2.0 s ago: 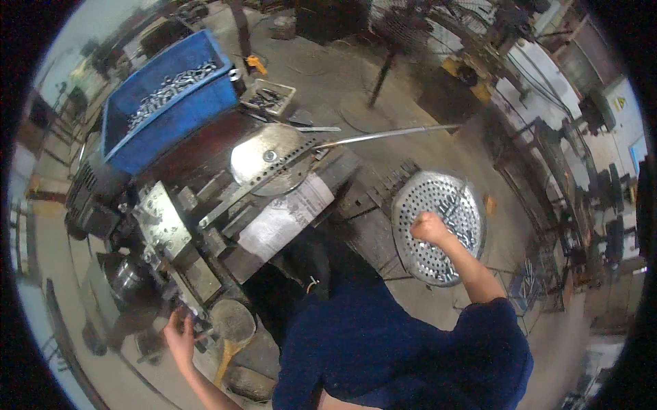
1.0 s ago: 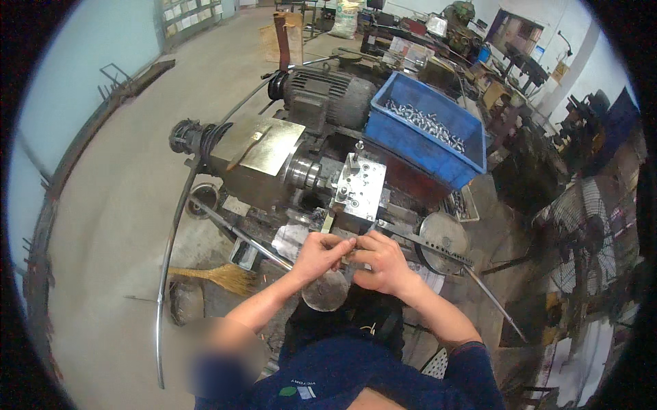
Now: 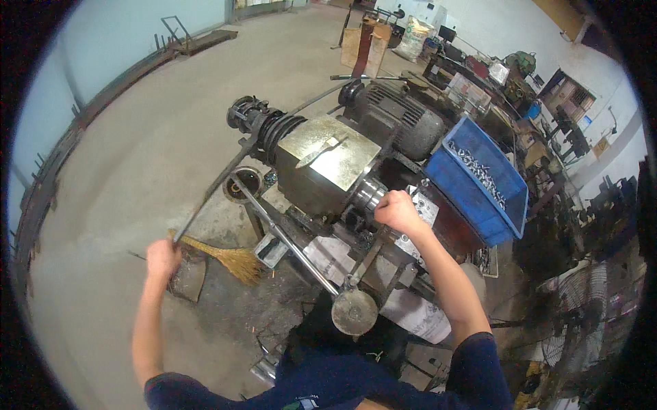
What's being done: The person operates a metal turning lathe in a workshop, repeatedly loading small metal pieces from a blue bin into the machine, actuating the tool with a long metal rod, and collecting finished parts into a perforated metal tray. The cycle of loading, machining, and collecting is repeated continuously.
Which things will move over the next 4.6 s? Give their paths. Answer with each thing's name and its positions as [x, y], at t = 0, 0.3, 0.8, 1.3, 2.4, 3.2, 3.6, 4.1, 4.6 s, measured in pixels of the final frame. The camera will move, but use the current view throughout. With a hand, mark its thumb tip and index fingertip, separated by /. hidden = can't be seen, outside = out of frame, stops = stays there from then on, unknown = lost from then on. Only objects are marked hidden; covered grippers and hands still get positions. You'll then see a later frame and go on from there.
long curved metal clamping lever: [193, 217] [163, 197] [185, 203] [185, 203] [185, 203] [185, 203] [185, 203] [176, 214] [178, 217]
steel cross-slide lever with round hub: [291, 244] [291, 244] [291, 244] [291, 244] [270, 238] [282, 246] stops
steel feed lever with large disc: [496, 357] [496, 357] [496, 357] [483, 354] [454, 364] [492, 356] stops
lathe slide with shiny tool block: [423, 215] [423, 215] [423, 215] [393, 215] [404, 216] [416, 219] stops
left hand: [174, 246]/[166, 244] [146, 214]/[145, 210] [256, 256]/[256, 244] [246, 227]/[242, 220] [258, 205]/[254, 214] [271, 252]/[260, 254] [257, 250]/[250, 238] [166, 224]/[161, 220] [171, 230]/[164, 228]
right hand: [381, 211]/[379, 209] [383, 214]/[382, 210] [467, 291]/[468, 281] [476, 367]/[486, 362] [444, 385]/[450, 381] [433, 363]/[440, 356] [458, 311]/[463, 297] [382, 218]/[381, 211] [376, 220]/[373, 215]

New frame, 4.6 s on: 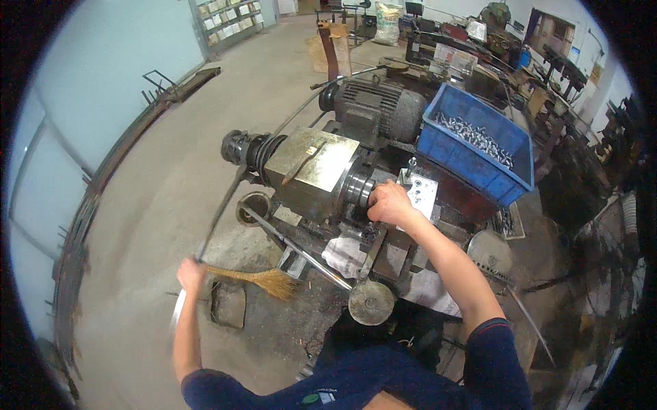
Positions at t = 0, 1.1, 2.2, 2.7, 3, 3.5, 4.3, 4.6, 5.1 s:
long curved metal clamping lever: [202, 250] hidden [231, 263] [231, 263] [231, 263] [221, 269] [189, 228] [202, 235] [202, 235]
lathe slide with shiny tool block: [419, 195] [419, 195] [419, 195] [419, 195] [419, 195] [419, 195] [419, 195] [419, 195] [402, 203]
small shiny metal piece: hidden hidden [470, 332] [409, 283] [389, 257] [375, 195] [387, 199] [374, 196] [374, 196]
left hand: [198, 263]/[192, 262] [327, 250]/[325, 242] [366, 255]/[368, 253] [411, 287]/[402, 294] [377, 273]/[375, 263] [228, 293]/[217, 289] [188, 241]/[183, 235] [283, 270]/[278, 260] [264, 246]/[259, 238]
right hand: [377, 212]/[375, 207] [510, 313]/[513, 302] [477, 340]/[472, 334] [415, 310]/[411, 296] [403, 282]/[397, 269] [380, 210]/[375, 203] [390, 216]/[385, 203] [468, 256]/[467, 241] [525, 337]/[531, 333]

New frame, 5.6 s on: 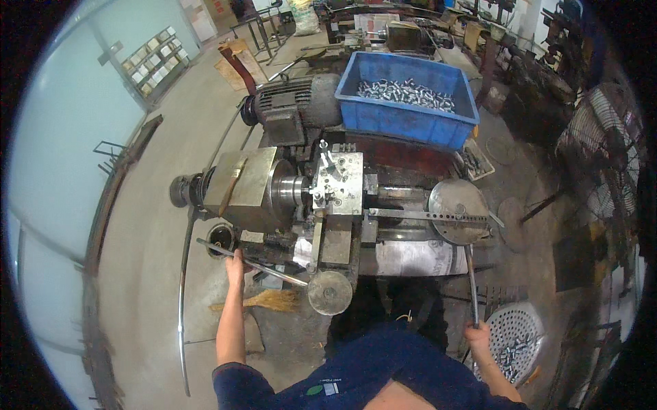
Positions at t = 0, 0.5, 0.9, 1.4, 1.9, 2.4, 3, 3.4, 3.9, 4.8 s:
long curved metal clamping lever: [183, 284] [183, 284] [183, 284] [183, 284] [183, 284] [183, 292] [203, 282] [202, 275] [201, 282] [198, 299]
steel feed lever with large disc: [473, 293] [475, 289] [530, 253] [528, 258] stops
left hand: [238, 249]/[241, 252] [237, 250]/[241, 258] [238, 250]/[244, 255] [274, 278]/[265, 282] [259, 285]/[251, 280] [188, 308]/[180, 313] [214, 311]/[204, 313] [215, 301]/[203, 297] [287, 262]/[286, 254] [305, 252]/[308, 250]
right hand: [468, 331]/[470, 327] [472, 328]/[476, 324] [521, 258]/[534, 241] [467, 304]/[470, 292] [450, 234]/[447, 217] [312, 203]/[312, 196] [312, 204]/[312, 196] [386, 134]/[381, 116] [521, 268]/[520, 261] [484, 301]/[481, 290]

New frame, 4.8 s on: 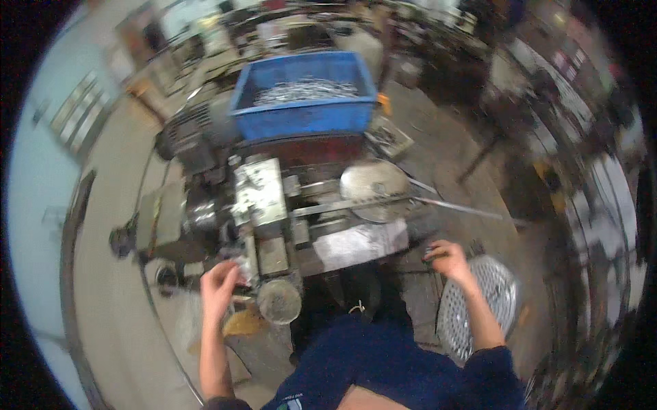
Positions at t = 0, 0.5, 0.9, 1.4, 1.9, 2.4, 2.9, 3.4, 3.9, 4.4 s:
long curved metal clamping lever: [159, 323] [159, 323] [159, 323] [171, 345] [142, 343] [146, 333] stops
steel cross-slide lever with round hub: [236, 297] [236, 297] [236, 297] [236, 297] [236, 297] [236, 297] [236, 297] [208, 296] [206, 296] [213, 292]
steel feed lever with large disc: [462, 208] [462, 208] [462, 208] [462, 208] [462, 208] [462, 208] [472, 209] [436, 259] [419, 270] [477, 207]
lathe slide with shiny tool block: [260, 192] [260, 192] [260, 192] [260, 192] [260, 192] [260, 192] [282, 187] [256, 195] [252, 195] [263, 192]
small shiny metal piece: [429, 253] [280, 264] [251, 253] [227, 208] stops
left hand: [238, 270]/[241, 267] [278, 261]/[283, 268] [240, 263]/[244, 271] [186, 362]/[181, 362] [146, 362]/[144, 362] [201, 315]/[195, 312] [208, 310]/[201, 305] [184, 281]/[186, 282] [184, 283]/[187, 285] [186, 284]/[192, 287]
right hand: [435, 268]/[429, 258] [297, 287]/[281, 275] [275, 266]/[266, 257] [237, 216]/[234, 212] [236, 213]/[240, 207] [276, 210]/[265, 200] [466, 213]/[468, 205] [447, 294]/[452, 289] [425, 308]/[426, 303] [467, 215]/[476, 197]

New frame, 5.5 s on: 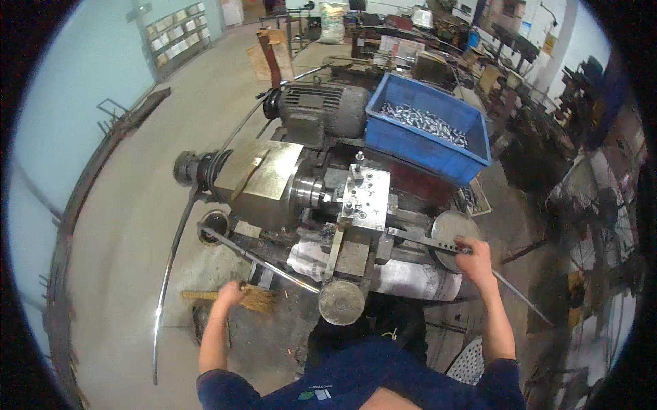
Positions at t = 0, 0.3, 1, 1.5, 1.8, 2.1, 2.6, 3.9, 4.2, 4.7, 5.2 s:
long curved metal clamping lever: [168, 269] [172, 263] [155, 266] [159, 271] [197, 280] [195, 262] [193, 293] stops
small shiny metal piece: [327, 195] [333, 195] [345, 195] hidden hidden hidden hidden hidden hidden hidden hidden
small shiny metal piece: hidden hidden hidden hidden hidden hidden hidden hidden [455, 308] [379, 279] [349, 229]
left hand: [248, 291]/[241, 283] [173, 280]/[165, 272] [155, 279]/[153, 277] [160, 287]/[158, 290] [201, 307]/[191, 308] [202, 306]/[192, 308] [272, 265]/[270, 251] [291, 252]/[288, 249] [324, 254]/[324, 253] [380, 277]/[375, 287] [288, 256]/[290, 252]
right hand: [461, 257]/[459, 241] [403, 215]/[392, 198] [344, 202]/[342, 198] [331, 203]/[329, 200] [331, 206]/[333, 200] [360, 187]/[365, 184] [458, 220]/[456, 206] [472, 371]/[475, 370] [456, 322]/[454, 314] [386, 306]/[380, 289] [364, 254]/[355, 241]

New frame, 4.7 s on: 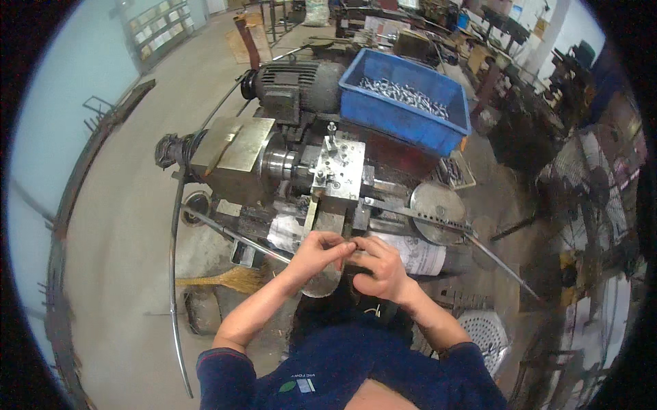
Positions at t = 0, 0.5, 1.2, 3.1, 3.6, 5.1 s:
long curved metal clamping lever: [171, 269] [171, 269] [177, 260] [156, 247] stops
steel cross-slide lever with round hub: [250, 244] [250, 244] [250, 244] [237, 241] [235, 240] [247, 242]
steel feed lever with large disc: [504, 266] [504, 266] [504, 266] [451, 292] [452, 294] [503, 258]
small shiny metal piece: [352, 247] [320, 198] [301, 169] hidden hidden [302, 168]
left hand: [352, 245]/[350, 256] [260, 227]/[263, 223] [183, 295]/[176, 294] [217, 218]/[220, 224] [215, 219]/[219, 227] [229, 258]/[224, 250]
right hand: [360, 275]/[353, 257] [336, 222]/[327, 210] [308, 179]/[307, 175] [446, 330]/[447, 328] [447, 327]/[451, 326] [423, 224]/[421, 207]

